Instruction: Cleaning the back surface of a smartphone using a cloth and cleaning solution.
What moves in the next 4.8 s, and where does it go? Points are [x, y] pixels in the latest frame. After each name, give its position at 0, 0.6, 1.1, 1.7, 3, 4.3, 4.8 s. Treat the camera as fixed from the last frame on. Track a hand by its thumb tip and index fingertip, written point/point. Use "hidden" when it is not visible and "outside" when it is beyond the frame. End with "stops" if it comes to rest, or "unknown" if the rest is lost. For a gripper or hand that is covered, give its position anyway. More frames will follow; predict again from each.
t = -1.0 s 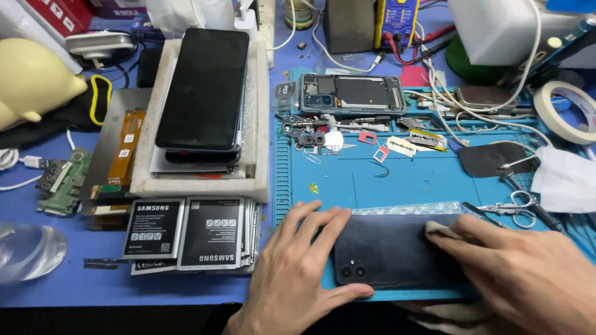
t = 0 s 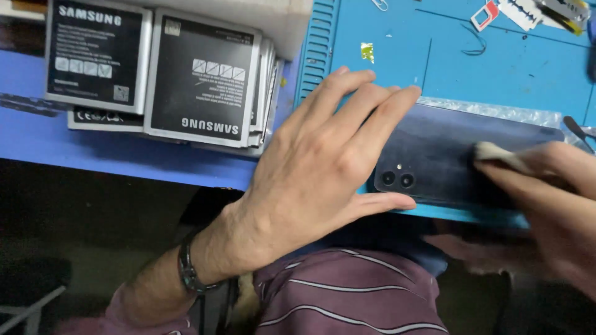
small off-white cleaning cloth: [496, 155] [450, 158] [435, 180] [428, 162] [427, 164] [415, 168] [413, 170]
left hand: [412, 211]/[408, 95] [419, 220]/[412, 65] [421, 225]/[409, 68] [422, 206]/[402, 74] [425, 210]/[407, 68] [425, 209]/[407, 68] [425, 203]/[406, 65]
right hand: [464, 261]/[480, 162] [452, 233]/[438, 159] [448, 227]/[415, 186] [402, 241]/[420, 176] [413, 235]/[419, 178] [409, 194]/[410, 171] [426, 202]/[429, 168]

